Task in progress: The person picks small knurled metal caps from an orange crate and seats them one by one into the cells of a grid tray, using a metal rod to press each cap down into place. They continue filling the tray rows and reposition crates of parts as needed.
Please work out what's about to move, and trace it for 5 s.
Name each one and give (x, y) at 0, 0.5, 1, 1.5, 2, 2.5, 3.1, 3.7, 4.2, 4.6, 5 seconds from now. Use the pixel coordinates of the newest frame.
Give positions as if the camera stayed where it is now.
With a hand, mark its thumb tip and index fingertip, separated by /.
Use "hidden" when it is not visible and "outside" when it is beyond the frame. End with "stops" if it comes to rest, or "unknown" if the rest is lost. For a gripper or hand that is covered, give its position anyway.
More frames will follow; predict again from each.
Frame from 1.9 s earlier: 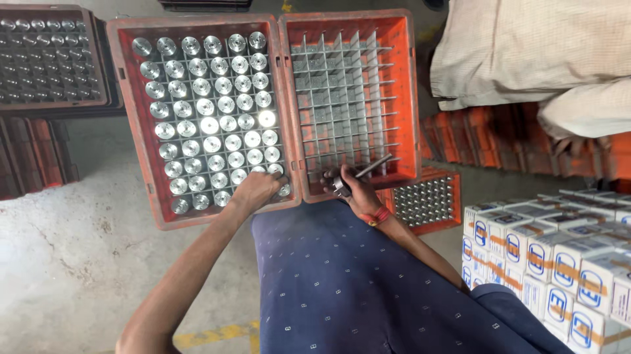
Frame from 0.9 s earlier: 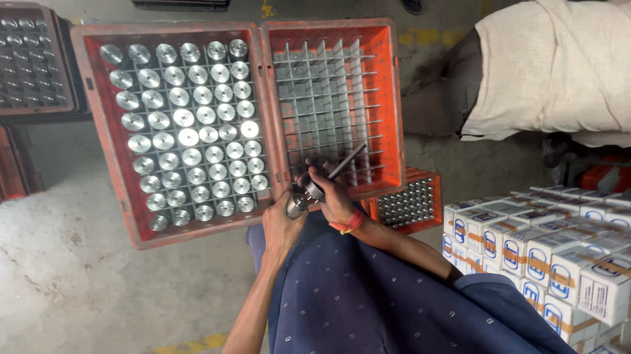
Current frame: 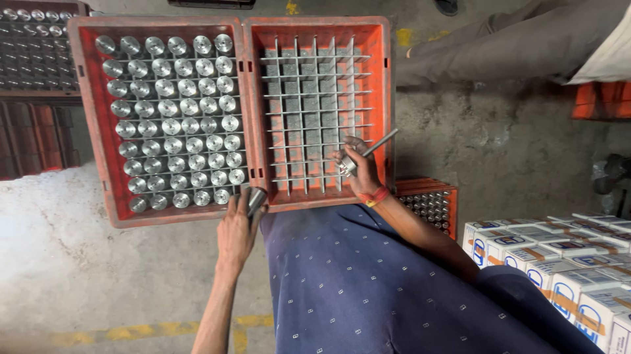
metal rod tool with pronged head: (363, 156) (349, 172) (345, 179) (353, 176) (343, 170) (346, 170) (364, 164) (336, 175) (338, 176) (349, 175) (374, 162)
shiny metal cylindrical cap: (254, 201) (257, 202) (282, 192) stops
shiny metal cylindrical cap: (237, 176) (237, 176) (237, 176) (241, 176) (264, 177) (329, 195) (292, 189) (299, 187) stops
shiny metal cylindrical cap: (234, 159) (234, 159) (234, 159) (234, 159) (234, 159) (234, 159) (234, 159) (236, 158) (235, 163) (321, 198) (313, 192)
left hand: (268, 208)/(250, 188) (264, 209)/(257, 187) (286, 200)/(293, 191) (246, 183)/(233, 169) (284, 178)/(275, 180) (336, 199)/(325, 190) (293, 201)/(294, 188) (244, 166)/(228, 150) (260, 167)/(250, 171) (330, 205)/(322, 192) (323, 203)/(313, 182)
right hand: (345, 146)/(342, 139) (335, 160)/(333, 153) (332, 164)/(328, 160) (346, 164)/(334, 171) (325, 166)/(322, 161) (323, 168)/(319, 162) (349, 153)/(347, 147) (333, 162)/(321, 172) (324, 168)/(318, 167) (328, 168)/(326, 163) (355, 151)/(354, 143)

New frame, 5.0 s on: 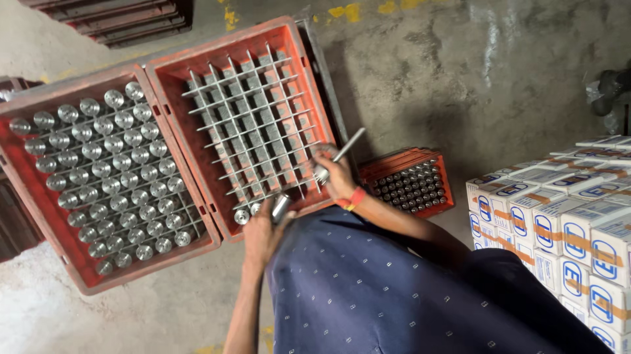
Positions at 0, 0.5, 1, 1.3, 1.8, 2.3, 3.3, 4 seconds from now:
metal rod tool with pronged head: (335, 159) (338, 172) (306, 188) (296, 183) (302, 187) (343, 156) (318, 189) (317, 190)
shiny metal cylindrical cap: (175, 184) (175, 184) (167, 193) (186, 205) (287, 215) (290, 198) hidden hidden
shiny metal cylindrical cap: (168, 166) (168, 166) (168, 166) (168, 166) (168, 166) (168, 166) (153, 204) (302, 213)
left hand: (294, 214)/(280, 195) (215, 206)/(210, 197) (189, 194)/(166, 182) (207, 196)/(204, 188) (299, 219)/(294, 207) (297, 211)/(295, 192) (173, 197)/(151, 190) (315, 216)/(307, 204)
right hand: (313, 153)/(310, 145) (329, 156)/(321, 162) (295, 178)/(284, 185) (284, 173)/(270, 173) (280, 187)/(274, 181) (325, 150)/(321, 142) (307, 178)/(292, 183) (302, 182)/(283, 177)

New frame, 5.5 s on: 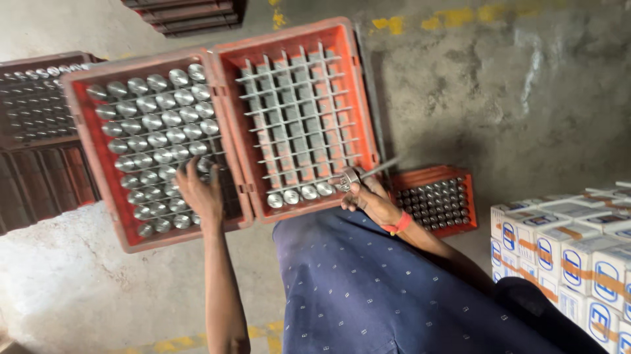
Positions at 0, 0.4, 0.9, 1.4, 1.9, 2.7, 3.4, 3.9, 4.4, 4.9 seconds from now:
metal rod tool with pronged head: (363, 175) (316, 187) (328, 180) (326, 188) (387, 151) (364, 172) (319, 177) (322, 183) (348, 168) (347, 175)
shiny metal cylindrical cap: (209, 127) (213, 126) (228, 180) (302, 208) (342, 183) hidden hidden hidden hidden hidden
shiny metal cylindrical cap: (204, 109) (204, 109) (204, 109) (204, 109) (204, 109) (208, 109) (282, 201) (306, 212) (274, 187) (275, 183)
left hand: (216, 164)/(196, 154) (234, 126)/(212, 112) (258, 176)/(249, 175) (315, 211)/(307, 198) (342, 199)/(346, 179) (227, 111)/(202, 91) (295, 199)/(284, 190) (320, 216)/(307, 201) (272, 202)/(279, 183) (220, 93)/(196, 74)
right hand: (352, 186)/(343, 175) (300, 207)/(299, 180) (309, 202)/(311, 173) (315, 213)/(309, 186) (370, 166)/(372, 146) (349, 183)/(350, 166) (309, 202)/(306, 176) (318, 209)/(307, 188) (336, 180)/(336, 163) (333, 186)/(336, 169)

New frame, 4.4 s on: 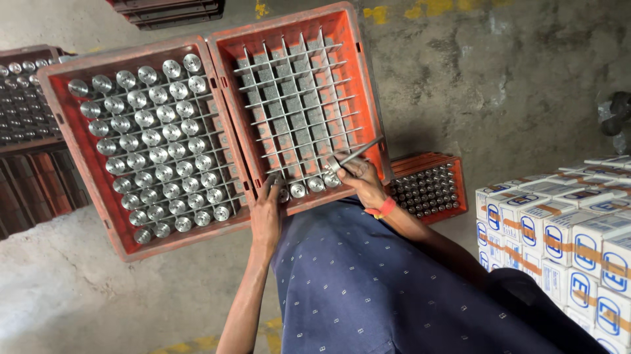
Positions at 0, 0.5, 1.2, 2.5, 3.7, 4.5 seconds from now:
metal rod tool with pronged head: (348, 159) (348, 166) (334, 163) (358, 167) (331, 169) (381, 170)
shiny metal cylindrical cap: (197, 84) (199, 84) (279, 176) (293, 174) stops
shiny metal cylindrical cap: (192, 63) (192, 63) (192, 63) (192, 63) (268, 186) (360, 194)
left hand: (274, 198)/(280, 178) (213, 86)/(185, 66) (296, 169)/(286, 173) (243, 145)/(236, 135) (275, 192)/(264, 178) (364, 202)/(350, 190)
right hand: (337, 172)/(336, 154) (335, 178)/(336, 161) (321, 185)/(319, 160) (349, 178)/(350, 161) (318, 191)/(317, 167) (375, 196)/(364, 173)

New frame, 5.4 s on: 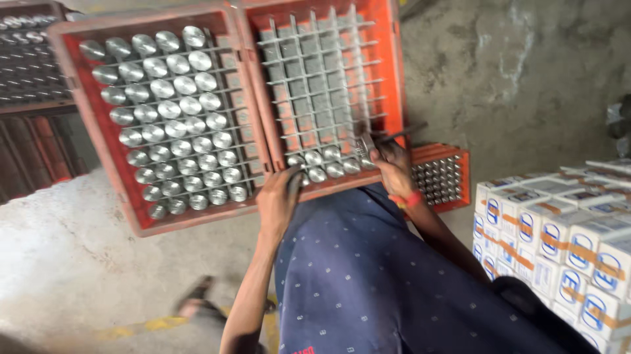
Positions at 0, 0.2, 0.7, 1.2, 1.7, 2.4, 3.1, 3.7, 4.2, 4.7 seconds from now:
metal rod tool with pronged head: (384, 141) (375, 147) (355, 155) (358, 147) (379, 150) (391, 145) (355, 158) (372, 157) (417, 136) (395, 152)
shiny metal cylindrical cap: (232, 175) (233, 174) (220, 192) (323, 176) (362, 173) (348, 148) stops
shiny metal cylindrical cap: (238, 193) (238, 193) (238, 193) (238, 193) (238, 193) (228, 200) (219, 208) (346, 179) (360, 163) (364, 144)
left hand: (295, 179)/(294, 169) (246, 186)/(232, 176) (234, 195)/(212, 184) (332, 175)/(319, 171) (368, 181)/(355, 166) (261, 183)/(253, 177) (223, 215)/(204, 202) (354, 184)/(343, 172) (359, 172)/(351, 149) (258, 171)/(248, 164)
right hand: (373, 157)/(373, 142) (361, 164)/(360, 153) (343, 173)/(341, 155) (347, 177)/(342, 149) (374, 167)/(365, 147) (378, 159)/(377, 142) (344, 173)/(341, 155) (364, 180)/(356, 154) (399, 152)/(398, 132) (382, 166)/(382, 146)

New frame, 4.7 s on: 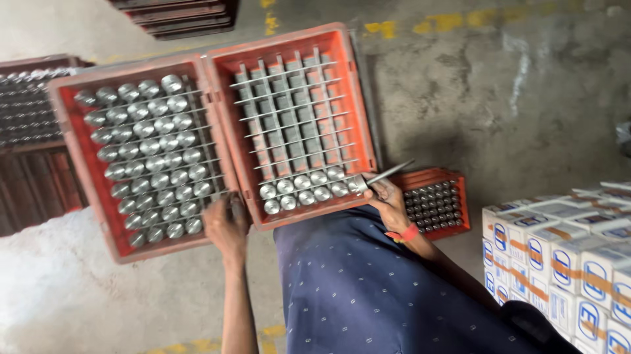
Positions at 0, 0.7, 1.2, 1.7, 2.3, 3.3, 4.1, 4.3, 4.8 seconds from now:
metal rod tool with pronged head: (376, 179) (338, 182) (324, 185) (384, 151) (376, 176) (316, 176) (378, 146) (369, 157) (345, 172)
shiny metal cylindrical cap: (202, 189) (183, 221) (303, 208) (330, 189) (353, 169) (353, 169) hidden hidden hidden
shiny metal cylindrical cap: (197, 172) (197, 172) (197, 172) (197, 172) (197, 172) (290, 207) (263, 180) (264, 177) (268, 172)
left hand: (240, 200)/(231, 193) (193, 218)/(180, 208) (313, 213)/(304, 204) (340, 194)/(329, 175) (221, 191)/(210, 185) (300, 207)/(290, 198) (274, 189)/(261, 168) (258, 193)/(261, 173) (211, 150)/(189, 140)
right hand: (363, 193)/(363, 173) (322, 204)/(321, 182) (315, 209)/(309, 184) (367, 170)/(367, 149) (365, 188)/(365, 172) (307, 202)/(302, 179) (360, 156)/(361, 140) (356, 167)/(356, 150) (331, 186)/(330, 170)

